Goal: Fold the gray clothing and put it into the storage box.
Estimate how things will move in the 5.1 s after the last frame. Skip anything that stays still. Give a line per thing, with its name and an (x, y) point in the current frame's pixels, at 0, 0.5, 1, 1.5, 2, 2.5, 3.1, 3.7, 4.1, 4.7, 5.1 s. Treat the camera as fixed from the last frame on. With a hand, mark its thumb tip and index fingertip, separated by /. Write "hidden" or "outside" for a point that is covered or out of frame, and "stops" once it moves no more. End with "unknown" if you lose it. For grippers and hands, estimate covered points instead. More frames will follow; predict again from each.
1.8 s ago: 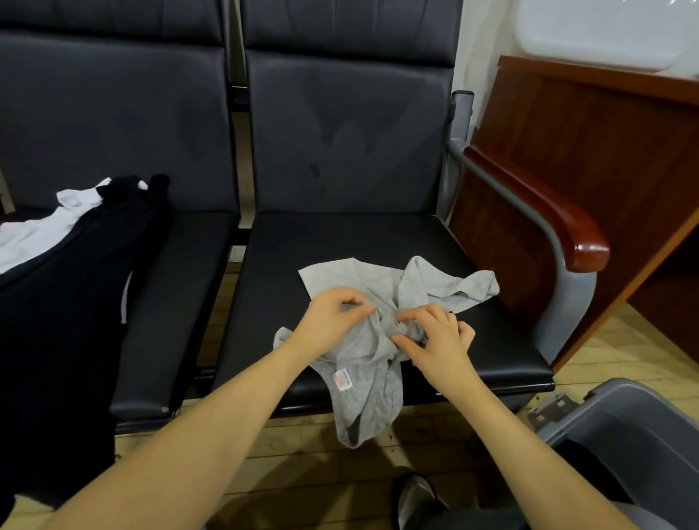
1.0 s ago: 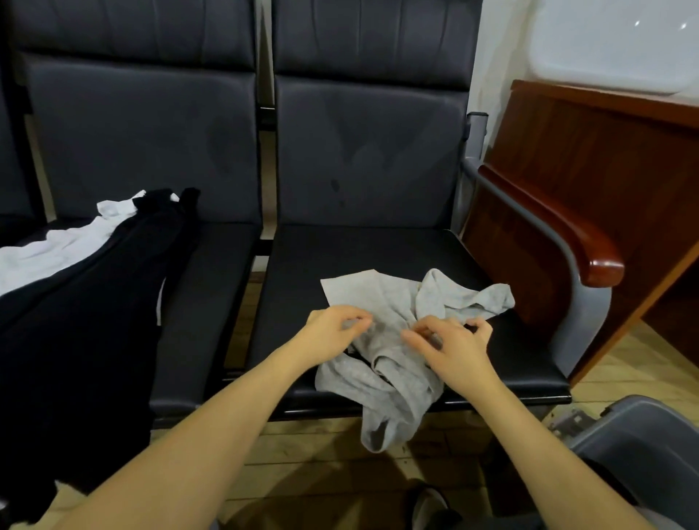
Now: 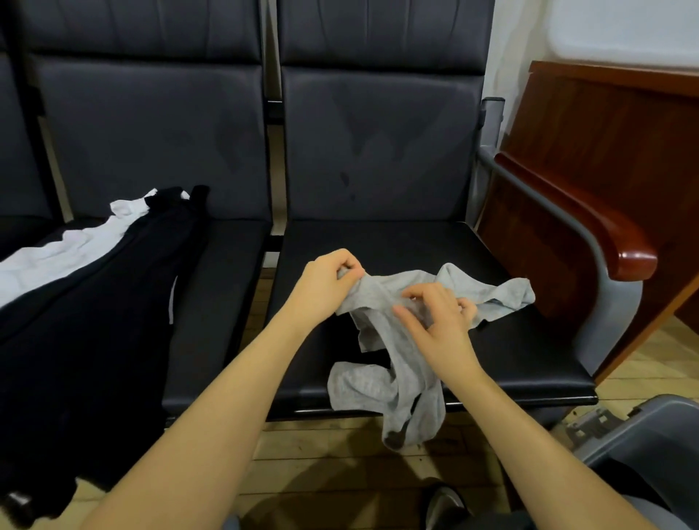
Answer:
gray tank top: (400, 333) (389, 306) (393, 316) (386, 347) (382, 340) (365, 348) (412, 361) (406, 348) (393, 349) (390, 348) (404, 355)
left hand: (358, 267)/(361, 273) (338, 326)/(340, 325) (328, 338)/(334, 326) (329, 312)/(335, 309) (311, 287)/(318, 285) (329, 286)/(332, 288) (417, 332)/(408, 333) (408, 304)/(410, 307) (388, 295)/(392, 299) (389, 304)/(389, 305) (414, 323)/(409, 316)
right hand: (396, 302)/(400, 299) (381, 327)/(378, 332) (359, 367)/(369, 349) (385, 335)/(380, 335) (393, 331)/(399, 306) (380, 310)/(366, 305) (427, 353)/(429, 353) (434, 301)/(431, 303) (395, 323)/(405, 296) (403, 300)/(402, 310) (411, 297)/(412, 304)

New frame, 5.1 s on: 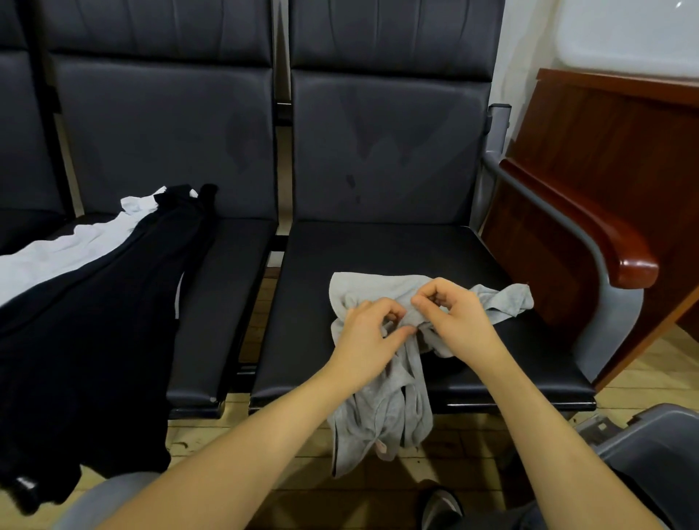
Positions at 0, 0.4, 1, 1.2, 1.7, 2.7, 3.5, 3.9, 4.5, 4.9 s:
gray tank top: (404, 355) (390, 351) (385, 349) (382, 348) (388, 351) (361, 358) (363, 369) (398, 338) (433, 342) (435, 381)
left hand: (414, 324)/(409, 316) (392, 292)/(397, 299) (378, 293)/(378, 300) (380, 287)/(382, 296) (396, 287)/(393, 297) (296, 367)/(294, 362) (300, 330)/(302, 331) (338, 189)/(339, 192) outside (313, 120)/(310, 121)
right hand: (412, 298)/(412, 305) (418, 297)/(428, 293) (413, 288)/(409, 294) (423, 290)/(409, 296) (411, 316)/(420, 309) (400, 321)/(397, 311) (417, 337)/(409, 335) (507, 212)/(497, 208) outside outside

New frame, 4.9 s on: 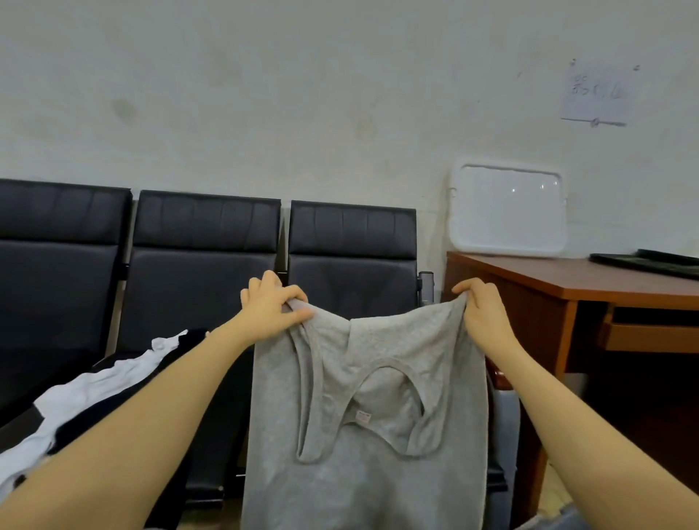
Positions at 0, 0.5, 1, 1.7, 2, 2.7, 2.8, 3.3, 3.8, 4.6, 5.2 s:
gray tank top: (366, 426) (357, 435) (365, 462) (356, 478) (355, 479) (358, 419) (358, 406) (362, 411) (369, 444) (356, 440) (348, 432)
left hand: (308, 304)/(306, 303) (293, 315)/(290, 316) (301, 363)/(299, 362) (301, 408)/(303, 409) (311, 410)/(313, 410) (319, 341)/(319, 344) (322, 330)/(321, 333) (322, 339)/(322, 342) (313, 401)/(312, 403) (323, 442)/(309, 421) (285, 415)/(275, 402)
right hand: (473, 294)/(456, 290) (457, 330)/(456, 332) (439, 371)/(440, 367) (406, 407)/(402, 408) (400, 410)/(396, 410) (392, 338)/(389, 340) (392, 327)/(390, 328) (405, 341)/(402, 342) (426, 398)/(422, 400) (386, 437)/(390, 419) (347, 422)/(348, 406)

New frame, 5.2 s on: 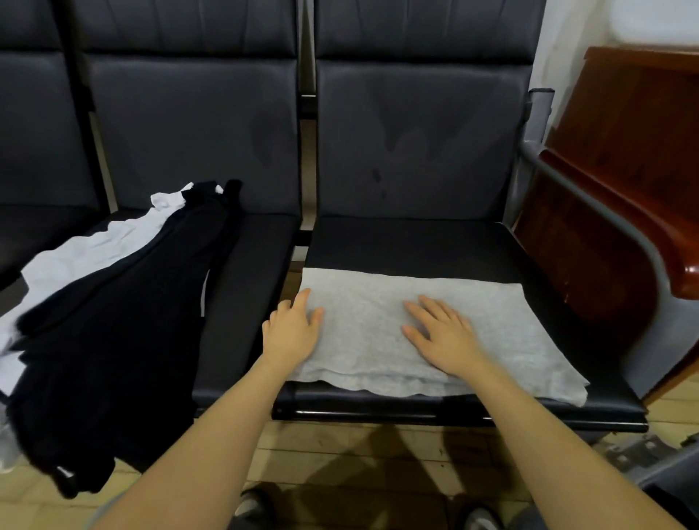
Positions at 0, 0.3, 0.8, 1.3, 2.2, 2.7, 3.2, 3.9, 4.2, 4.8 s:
gray tank top: (406, 333) (413, 343) (396, 354) (437, 357) (444, 355) (448, 357) (451, 361) (449, 347) (449, 342) (457, 346)
left hand: (318, 307)/(305, 287) (311, 312)/(317, 285) (337, 277)/(344, 246) (447, 291)/(453, 259) (405, 287)/(400, 267) (417, 276)/(420, 254) (442, 307)/(446, 291) (420, 302)/(422, 280) (418, 333)/(421, 307) (444, 377)/(441, 334)
right hand: (406, 321)/(407, 296) (406, 333)/(407, 306) (367, 328)/(371, 310) (464, 338)/(460, 322) (483, 298)/(495, 294) (483, 294)/(490, 287) (514, 306)/(522, 287) (457, 308)/(450, 297) (442, 324)/(437, 310) (533, 337)/(520, 345)

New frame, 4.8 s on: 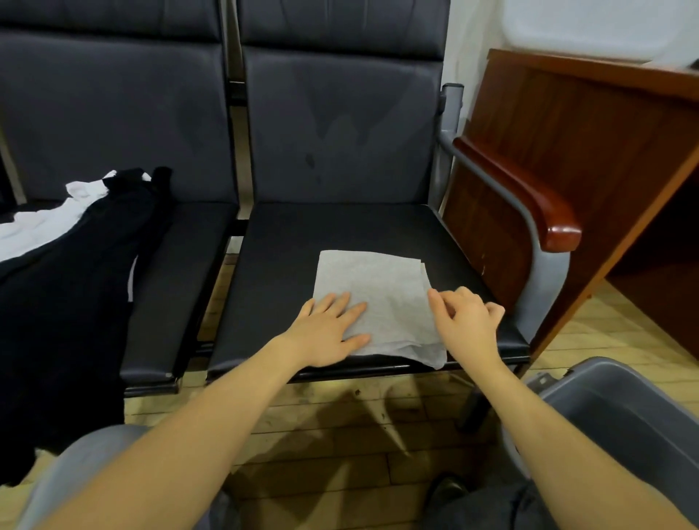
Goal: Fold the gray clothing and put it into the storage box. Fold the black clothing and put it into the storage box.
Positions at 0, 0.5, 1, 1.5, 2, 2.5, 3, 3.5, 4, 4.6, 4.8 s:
gray tank top: (377, 306) (370, 306) (364, 316) (364, 308) (430, 265) (635, 322) (646, 450) (587, 484) (608, 475) hidden hidden
left hand: (366, 333)/(365, 298) (357, 331)/(351, 298) (322, 283)/(318, 271) (333, 270)/(337, 254) (395, 205)/(400, 188) (592, 264)/(596, 247) (625, 406)/(630, 395) (581, 448)/(585, 431) (636, 390)/(637, 367) (464, 289)/(467, 259) (366, 274)/(369, 243)
right hand: (436, 290)/(428, 300) (393, 328)/(396, 303) (402, 301)/(411, 278) (407, 284)/(392, 268) (489, 240)/(482, 210) (680, 322)/(680, 290) (685, 484)/(689, 450) (620, 518)/(632, 492) (672, 450)/(670, 440) (514, 308)/(510, 290) (420, 281)/(418, 261)

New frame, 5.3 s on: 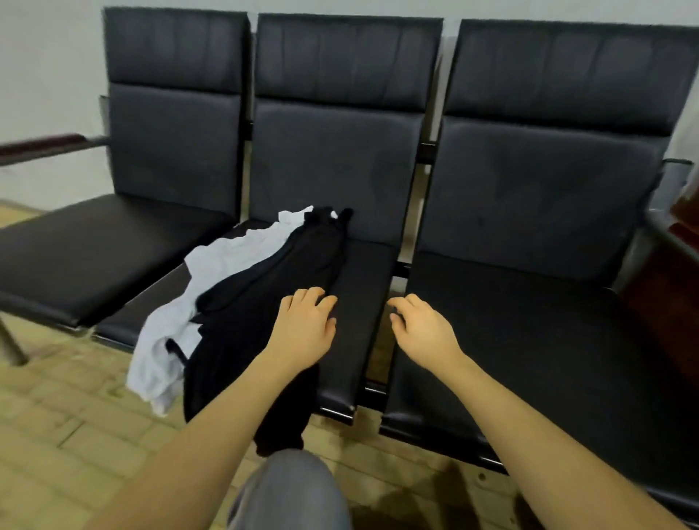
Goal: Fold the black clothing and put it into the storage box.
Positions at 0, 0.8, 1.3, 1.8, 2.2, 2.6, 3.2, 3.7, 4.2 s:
black tank top: (268, 311) (274, 334) (293, 337) (298, 342) (294, 337) (315, 338) (316, 328) (417, 286) (543, 368)
left hand: (332, 318)/(332, 296) (250, 321)/(250, 304) (288, 302)/(296, 288) (286, 319)/(283, 302) (267, 318)/(267, 314) (314, 314)/(315, 301) (307, 235)/(312, 230) (389, 175)/(390, 157) (548, 247)/(555, 229)
right hand: (393, 309)/(388, 295) (283, 320)/(280, 321) (329, 293)/(323, 299) (348, 320)/(350, 315) (338, 321)/(338, 321) (385, 313)/(375, 303) (405, 255)/(395, 249) (524, 202)/(504, 194) (696, 289)/(676, 280)

